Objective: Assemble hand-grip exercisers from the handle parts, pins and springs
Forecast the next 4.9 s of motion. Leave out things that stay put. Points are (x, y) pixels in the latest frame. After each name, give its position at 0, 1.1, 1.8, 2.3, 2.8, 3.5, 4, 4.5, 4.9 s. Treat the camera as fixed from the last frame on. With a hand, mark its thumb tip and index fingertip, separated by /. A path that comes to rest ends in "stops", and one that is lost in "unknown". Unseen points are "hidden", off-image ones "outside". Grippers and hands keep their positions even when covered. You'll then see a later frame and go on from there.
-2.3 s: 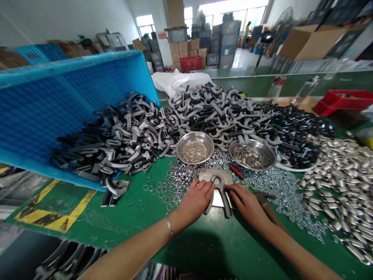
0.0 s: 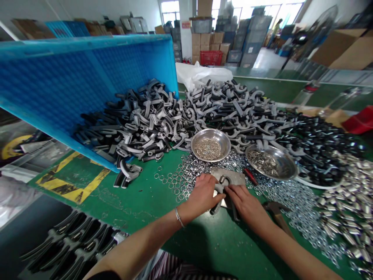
grey and black hand-grip exerciser: (224, 191) (225, 189) (225, 189) (226, 189) (227, 189) (227, 189) (220, 191) (150, 216) (148, 196)
claw hammer with wooden handle: (283, 226) (296, 232) (252, 202) (266, 205) (264, 198) (262, 189) (269, 211) (277, 233) (284, 252)
left hand: (224, 196)/(218, 185) (204, 145)/(205, 147) (218, 173)/(218, 175) (226, 172)/(225, 175) (225, 178)/(223, 178) (220, 188)/(217, 186) (213, 191)/(209, 187) (163, 212)/(168, 191) (197, 190)/(203, 181)
right hand: (233, 197)/(223, 189) (290, 247)/(288, 237) (255, 207)/(255, 215) (266, 207)/(260, 220) unknown

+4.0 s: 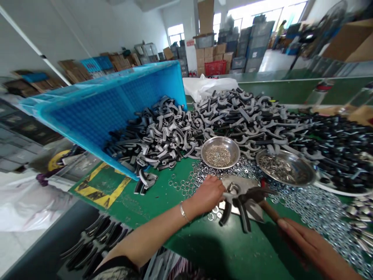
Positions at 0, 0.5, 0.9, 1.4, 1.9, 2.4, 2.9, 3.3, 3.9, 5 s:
grey and black hand-grip exerciser: (233, 198) (168, 220) (164, 202) stops
claw hammer with wooden handle: (286, 220) (298, 245) (309, 267) stops
silver coil spring: hidden hidden hidden (370, 229) (344, 228) (287, 215) (263, 207) (244, 195) (247, 202) (191, 192)
grey and black short-headed grip handle: hidden hidden hidden hidden hidden hidden hidden hidden (222, 206) (195, 202)
left hand: (225, 198)/(221, 194) (180, 217)/(183, 198) (210, 197)/(215, 188) (285, 202)/(282, 202) (282, 201)/(279, 200) (282, 212)/(277, 209) (258, 219)/(260, 213) (190, 152)/(195, 143) (225, 212)/(224, 196) (198, 191)/(199, 197)

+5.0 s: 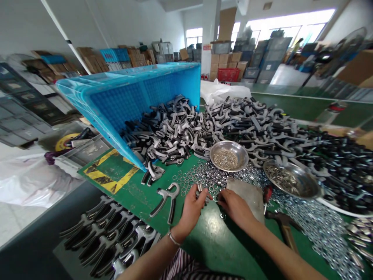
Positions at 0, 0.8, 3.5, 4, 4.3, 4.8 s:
silver coil spring: (199, 188) (237, 194) hidden hidden hidden (240, 205)
grey and black short-headed grip handle: (202, 198) (242, 207) hidden hidden hidden (246, 218)
left hand: (207, 189)/(206, 194) (242, 196)/(241, 198) unknown
right hand: (221, 201)/(220, 202) (249, 211)/(245, 211) unknown

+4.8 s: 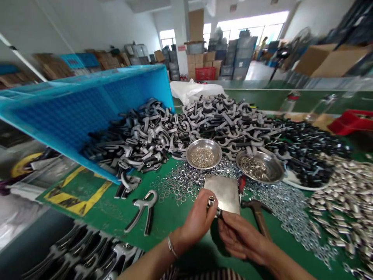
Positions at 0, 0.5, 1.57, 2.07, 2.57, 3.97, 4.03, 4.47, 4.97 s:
claw hammer with wooden handle: (263, 229) (263, 229) (263, 229) (263, 229) hidden (255, 203) (255, 202) (264, 211) (264, 211)
silver coil spring: (211, 201) (212, 196) (230, 193) hidden hidden (230, 195) (230, 195) (227, 197) (225, 196)
grey and black short-headed grip handle: (217, 212) (216, 212) (222, 207) hidden hidden (219, 194) (219, 193) (213, 193) (217, 201)
left hand: (217, 199)/(218, 201) (218, 200)/(217, 205) (231, 197)/(230, 197) (260, 165)/(261, 169) (259, 169)/(260, 171) (224, 204)/(222, 173) (225, 206)/(222, 174) (218, 150)/(217, 144) (225, 132)/(228, 131)
right hand: (222, 209)/(220, 225) (222, 212)/(221, 223) (233, 215)/(233, 221) unknown

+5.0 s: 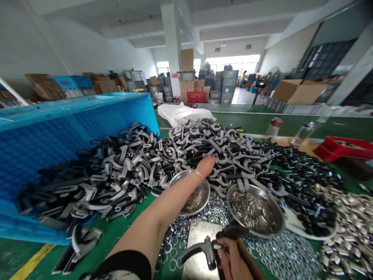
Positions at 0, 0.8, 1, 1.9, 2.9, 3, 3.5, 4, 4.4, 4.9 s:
claw hammer with wooden handle: (252, 263) (252, 263) (252, 263) (252, 263) (252, 263) (252, 263) (252, 263) (252, 263) outside outside
silver coil spring: (213, 266) (206, 277) outside outside hidden hidden hidden hidden hidden hidden
grey and black short-headed grip handle: (203, 266) outside outside outside (206, 276) stops
grey and black hooked grip handle: (216, 159) outside outside outside (215, 246) (215, 246) (215, 246) (196, 252) (214, 239) (213, 242)
left hand: (211, 163)/(215, 162) outside outside outside (243, 206)/(242, 208) (243, 207)/(242, 208) (244, 207)/(246, 207) (187, 248)/(192, 246) (206, 255)/(203, 257) (216, 279)/(212, 251)

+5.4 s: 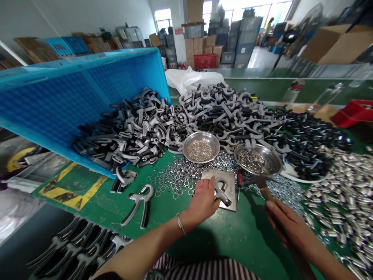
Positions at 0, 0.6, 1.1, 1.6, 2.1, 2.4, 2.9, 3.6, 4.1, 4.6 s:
claw hammer with wooden handle: (280, 222) (274, 216) (274, 216) (274, 216) (274, 220) (257, 208) (279, 230) (273, 224) stops
red-handled screwdriver: (240, 181) (240, 181) (240, 181) (240, 181) (240, 181) (240, 181) (240, 181) (242, 172) (228, 174) (222, 182)
silver coil spring: (221, 187) (210, 187) hidden hidden hidden hidden (219, 177) (216, 186) (213, 182) (212, 183)
grey and black short-headed grip handle: (220, 196) (207, 197) (217, 204) (218, 205) (219, 205) (220, 205) (211, 197) (211, 195) stops
grey and black hooked grip handle: (217, 182) (203, 183) (195, 191) (195, 192) (197, 191) (197, 191) (223, 194) (223, 207) stops
left hand: (219, 200)/(215, 178) (205, 200)/(204, 181) (222, 190)/(221, 183) (221, 190)/(220, 183) (222, 190)/(221, 183) (223, 191)/(221, 183) (218, 174)/(224, 170) (216, 196)/(216, 186) (212, 195)/(210, 185) (212, 196)/(209, 187)
right hand: (265, 204)/(266, 217) (222, 189)/(221, 191) (227, 183)/(227, 188) (228, 187)/(228, 186) (264, 215)/(264, 213) (241, 198)/(240, 202) (263, 198)/(263, 202) (238, 176)/(240, 178) (225, 178)/(226, 179) (217, 186)/(219, 186)

